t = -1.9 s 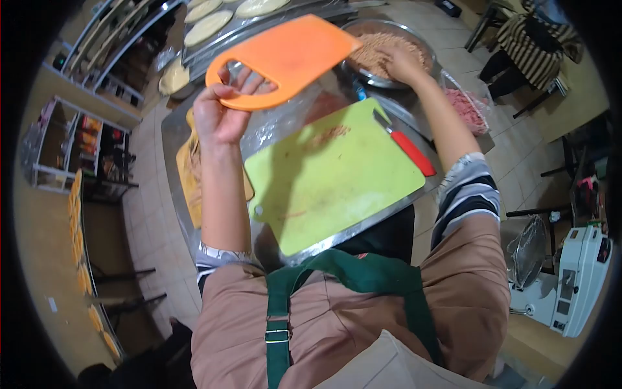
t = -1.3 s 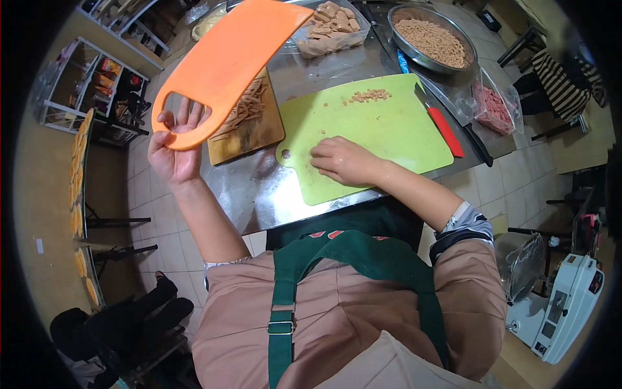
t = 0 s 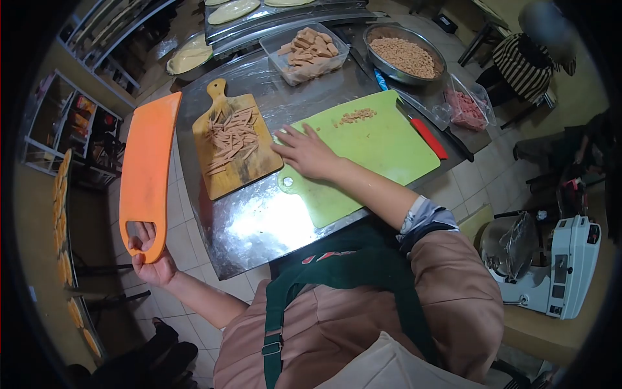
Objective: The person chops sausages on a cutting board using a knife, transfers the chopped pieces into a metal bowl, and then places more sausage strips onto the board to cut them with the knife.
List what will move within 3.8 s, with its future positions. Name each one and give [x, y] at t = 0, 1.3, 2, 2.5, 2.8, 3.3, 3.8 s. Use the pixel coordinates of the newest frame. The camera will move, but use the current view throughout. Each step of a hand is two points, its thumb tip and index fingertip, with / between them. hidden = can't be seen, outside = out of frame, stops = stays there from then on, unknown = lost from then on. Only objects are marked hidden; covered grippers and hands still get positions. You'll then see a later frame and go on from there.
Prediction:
orange plastic cutting board: [148, 170] [229, 130] [248, 137] [255, 144] [239, 149] [215, 165] [214, 190]
handful of chopped sausage bits: [356, 117] [349, 122] [396, 74] [417, 20] hidden hidden hidden
left hand: [139, 257]/[129, 247] [172, 216]/[166, 198] [181, 216]/[178, 198] [185, 219]/[183, 200] [171, 221]/[171, 204] [157, 234]/[153, 218] [170, 264]/[164, 249]
right hand: [283, 158]/[275, 145] [334, 128]/[341, 127] [393, 55]/[398, 64] [407, 13]/[409, 14] [387, 46]/[385, 42] [348, 138]/[351, 120] [369, 150]/[365, 144]

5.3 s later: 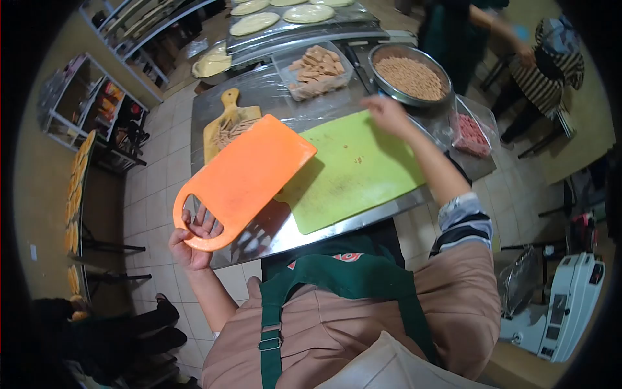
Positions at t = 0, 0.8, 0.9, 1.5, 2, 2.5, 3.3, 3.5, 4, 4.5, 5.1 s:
orange plastic cutting board: [247, 178] [276, 173] [278, 176] [340, 167] [344, 166] stops
bunch of sausage strips: [240, 129] [240, 129] [240, 129] [240, 129] [240, 129] [235, 139] [219, 145] [221, 143] [220, 136] [230, 140] [328, 166]
left hand: [185, 235]/[185, 218] [211, 212]/[215, 196] [214, 213]/[216, 199] [290, 183]/[293, 169] [232, 159]/[228, 154] [192, 157]/[194, 154] [199, 155]/[200, 153] [199, 155]/[200, 153] [200, 155]/[201, 153] [199, 154]/[200, 152] [196, 152]/[195, 150]
right hand: [371, 110]/[363, 106] [366, 156]/[362, 153] [373, 135]/[369, 134] [404, 108]/[399, 99] [338, 153]/[335, 130] [232, 144]/[235, 120] [228, 158]/[226, 149] [229, 150]/[227, 142] [216, 128]/[217, 126] [218, 129]/[220, 131] [335, 176]/[329, 168]

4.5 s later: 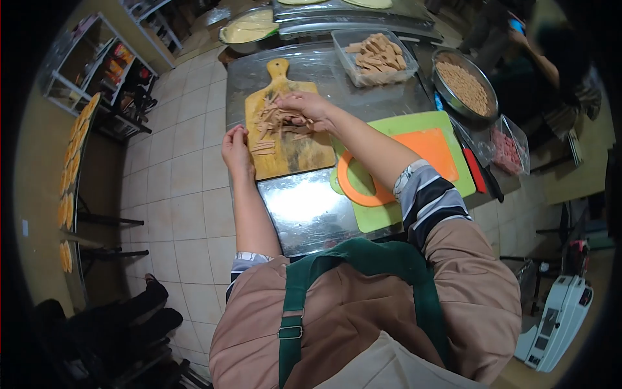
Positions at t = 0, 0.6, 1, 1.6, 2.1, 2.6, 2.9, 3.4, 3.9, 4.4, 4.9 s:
black-handled knife: [477, 159] [477, 159] [477, 159] [477, 159] [477, 159] [477, 159] [477, 159] [477, 159] [484, 162] [442, 178] [438, 174]
bunch of sausage strips: [292, 117] [399, 165] [415, 164] [424, 162] [424, 161] [425, 165] [428, 163] [428, 163] [429, 160] [416, 159] [417, 160]
left hand: [240, 128]/[240, 126] [239, 124]/[236, 122] [391, 150]/[387, 120] [416, 174]/[415, 150] [411, 165]/[407, 150] [419, 177]/[419, 148] [418, 174]/[418, 147] [419, 169]/[420, 154] [422, 166]/[421, 152] stops
right hand: [276, 102]/[276, 104] [398, 175]/[392, 165] [409, 173]/[403, 148] [423, 170]/[421, 155] [436, 164]/[435, 157] [423, 170]/[428, 146] [421, 170]/[423, 145] [486, 181]/[491, 166] [494, 200]/[496, 182] [455, 214]/[456, 197] [451, 219]/[451, 196]

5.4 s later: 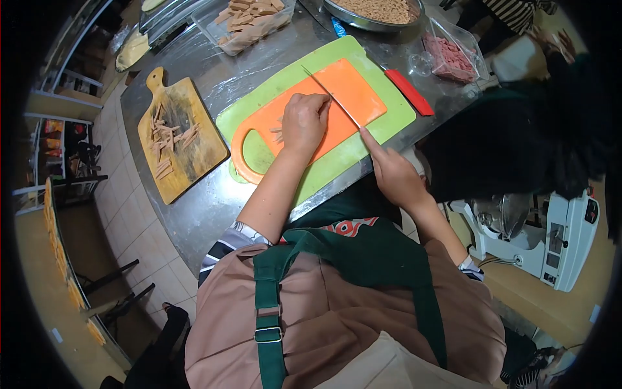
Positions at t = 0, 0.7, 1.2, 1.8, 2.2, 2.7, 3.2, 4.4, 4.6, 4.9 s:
black-handled knife: [346, 112] [342, 117] [339, 115] [337, 123] [335, 123] [336, 118] [330, 120] [323, 121] stops
left hand: [327, 105]/[327, 103] [327, 104]/[323, 105] [323, 107]/[317, 111] [318, 109]/[313, 111] [318, 110]/[312, 112] [316, 124]/[312, 108] [318, 117]/[315, 108] [317, 121]/[312, 114] [312, 125]/[310, 112] [312, 124]/[309, 112]
right hand: [377, 160]/[364, 130] [374, 172]/[361, 138] [369, 165]/[356, 129] [366, 172]/[354, 138] [365, 173]/[351, 137] [361, 160]/[353, 128] [361, 168]/[347, 133] [352, 168]/[339, 133] [357, 171]/[343, 134] [351, 166]/[338, 132]

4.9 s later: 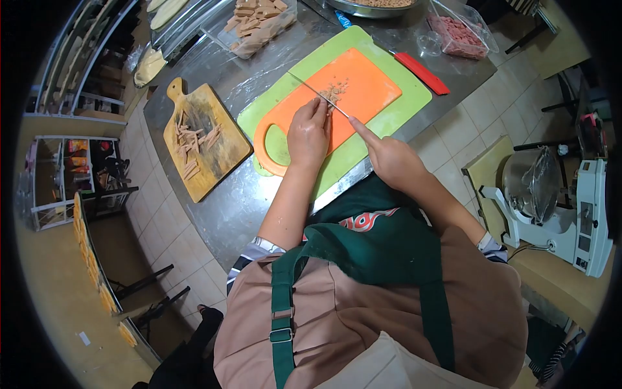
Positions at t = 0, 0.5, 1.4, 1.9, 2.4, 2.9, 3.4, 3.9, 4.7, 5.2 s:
black-handled knife: [338, 109] [344, 110] [349, 117] [345, 121] [342, 115] [333, 115] [339, 123] [335, 121] [331, 123] [330, 130]
bunch of sausage strips: [326, 108] [327, 107] [323, 108] [321, 109] [320, 110] [319, 112] [319, 113] [318, 114] [315, 118] [313, 121]
left hand: [329, 113]/[325, 102] [328, 115]/[322, 100] [328, 115]/[324, 109] [329, 114]/[323, 112] [327, 116]/[322, 113] [327, 116]/[320, 114] [326, 116]/[317, 114] [322, 119]/[317, 115] [321, 124]/[313, 122] [317, 125]/[314, 123]
right hand: [372, 151]/[355, 118] [376, 149]/[363, 116] [388, 160]/[374, 129] [383, 162]/[369, 131] [380, 154]/[366, 123] [374, 154]/[356, 124] [384, 162]/[365, 131] [377, 161]/[361, 128] [371, 162]/[354, 132] [375, 169]/[354, 139]

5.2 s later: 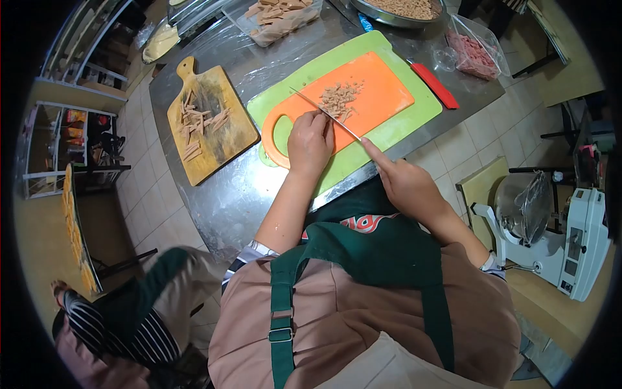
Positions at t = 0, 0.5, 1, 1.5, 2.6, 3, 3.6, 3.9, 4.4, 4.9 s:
black-handled knife: [344, 127] [343, 126] [334, 120] [332, 117] [326, 119] [334, 135] [334, 130] [324, 119] [321, 122] [321, 126]
bunch of sausage strips: [326, 117] [323, 117] [320, 117] [321, 118] [318, 122] [316, 125] [315, 119] [314, 119] stops
left hand: [330, 122]/[326, 119] [328, 122]/[322, 120] [324, 125]/[321, 120] [322, 126]/[320, 125] [323, 131]/[319, 129] [320, 133]/[318, 130] [321, 126]/[317, 124] [319, 129]/[316, 127] stops
right hand: [383, 172]/[368, 139] [382, 167]/[367, 135] [374, 161]/[358, 130] [368, 154]/[352, 124] [359, 155]/[345, 124] [374, 176]/[360, 144] [375, 170]/[359, 138] [360, 157]/[345, 126] [358, 161]/[344, 130] [359, 167]/[345, 138]

